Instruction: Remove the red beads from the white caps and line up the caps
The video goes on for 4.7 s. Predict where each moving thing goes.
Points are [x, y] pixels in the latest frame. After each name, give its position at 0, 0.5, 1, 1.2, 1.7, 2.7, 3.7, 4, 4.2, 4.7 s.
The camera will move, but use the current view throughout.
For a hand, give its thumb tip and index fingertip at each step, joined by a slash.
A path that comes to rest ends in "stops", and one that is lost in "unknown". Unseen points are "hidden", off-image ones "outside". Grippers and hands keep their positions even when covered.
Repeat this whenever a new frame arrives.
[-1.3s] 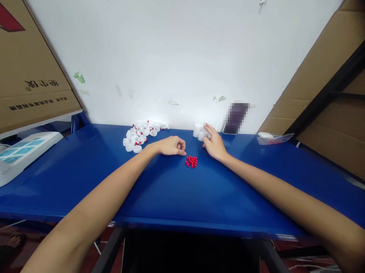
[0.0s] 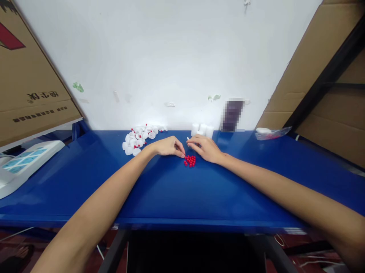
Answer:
white plastic cap: [190, 143] [200, 134] stops
white plastic cap: [163, 128] [163, 128] [163, 128] hidden hidden [166, 129] [170, 130] [170, 130] [169, 135] [176, 137]
left hand: [184, 158]/[185, 157] [185, 158]/[186, 158] [178, 141]/[179, 139] [169, 137]/[170, 134] [168, 139]/[166, 133] [168, 138]/[168, 134] [168, 139]/[169, 134] [167, 139]/[168, 136] [167, 139]/[167, 136] [174, 139]/[175, 140]
right hand: [189, 144]/[186, 145] [200, 136]/[195, 127] [198, 139]/[197, 126] [198, 139]/[196, 127] [199, 139]/[196, 131] [194, 149]/[192, 150] stops

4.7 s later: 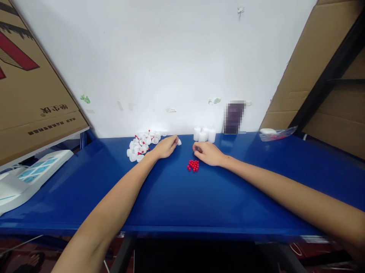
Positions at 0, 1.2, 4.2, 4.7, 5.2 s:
white plastic cap: [179, 142] [194, 159] hidden [193, 150] [197, 146]
small red bead: hidden [194, 152] hidden hidden [193, 144]
left hand: [177, 144]/[178, 145] [187, 146]/[191, 146] [199, 151]/[205, 155] [197, 144]/[191, 153] [194, 145]/[191, 151]
right hand: [196, 152]/[196, 151] [196, 145]/[196, 142] [194, 147]/[192, 147] [195, 149]/[194, 150] [194, 147]/[192, 145]

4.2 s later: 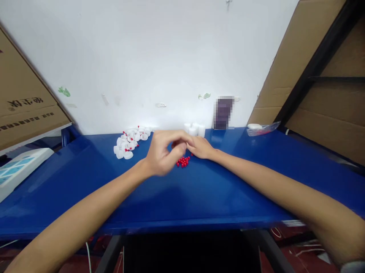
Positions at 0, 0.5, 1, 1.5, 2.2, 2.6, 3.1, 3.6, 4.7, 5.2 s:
white plastic cap: hidden [183, 146] [187, 141] [184, 139] [194, 129] [190, 133] [194, 129] [199, 122] [195, 123] [194, 125]
small red bead: hidden hidden [183, 139] hidden hidden hidden [183, 153] stops
left hand: [183, 146]/[190, 150] [186, 140]/[180, 149] [183, 140]/[181, 146] [182, 139]/[178, 148] [182, 138]/[177, 144] [184, 145]/[189, 144] [182, 154]/[186, 152] stops
right hand: [184, 143]/[182, 143] [185, 145]/[184, 146] [183, 143]/[182, 141] [186, 143]/[180, 139] [195, 134]/[189, 131] [190, 133]/[186, 134] [192, 131]/[188, 130] [193, 121]/[194, 121] [193, 123]/[192, 125] [194, 135]/[193, 138]

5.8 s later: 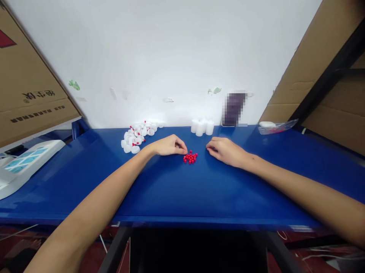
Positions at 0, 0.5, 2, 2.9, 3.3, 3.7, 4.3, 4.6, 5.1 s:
small red bead: [208, 149] [201, 152] [200, 151] [200, 152] [201, 152] [199, 152] [197, 153] [197, 154] [195, 156]
left hand: [188, 154]/[187, 155] [189, 155]/[188, 156] [188, 159]/[187, 157] [188, 153]/[188, 154] [195, 150]/[185, 148] [196, 154]/[185, 150] [195, 153]/[186, 150] [195, 154]/[186, 151] [193, 151]/[187, 152]
right hand: [209, 149]/[207, 152] [205, 152]/[201, 152] [205, 151]/[198, 152] [203, 152]/[198, 155] [204, 154]/[201, 154] [203, 154]/[199, 155] [201, 155]/[196, 153] [200, 157]/[196, 155] [198, 158]/[193, 155]

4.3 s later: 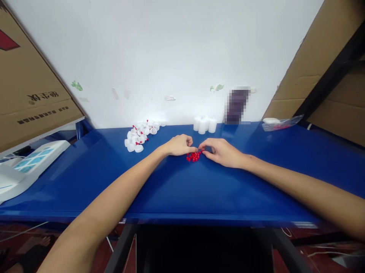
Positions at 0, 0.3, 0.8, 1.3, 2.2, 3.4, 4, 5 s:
left hand: [198, 151]/[189, 148] [198, 152]/[189, 149] [196, 149]/[189, 150] [195, 150]/[189, 150] [191, 148]/[189, 149] [191, 148]/[190, 149] [190, 147]/[191, 149] [167, 134]/[167, 133]
right hand: [204, 152]/[199, 151] [203, 155]/[199, 153] [202, 156]/[196, 153] [200, 154]/[196, 155] [201, 154]/[195, 154] [197, 155]/[195, 156] [198, 156]/[195, 156] [201, 154]/[194, 155]

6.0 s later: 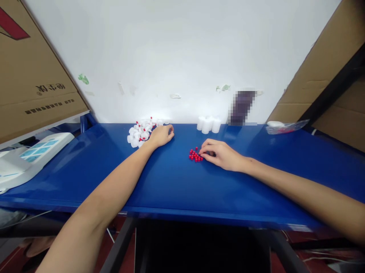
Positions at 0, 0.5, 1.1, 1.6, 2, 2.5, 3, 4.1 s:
right hand: [202, 156]/[198, 156] [204, 155]/[201, 155] [202, 154]/[199, 155] [203, 155]/[198, 154] [205, 153]/[199, 154] [205, 151]/[198, 151] [203, 149]/[201, 149] [204, 150]/[203, 151]

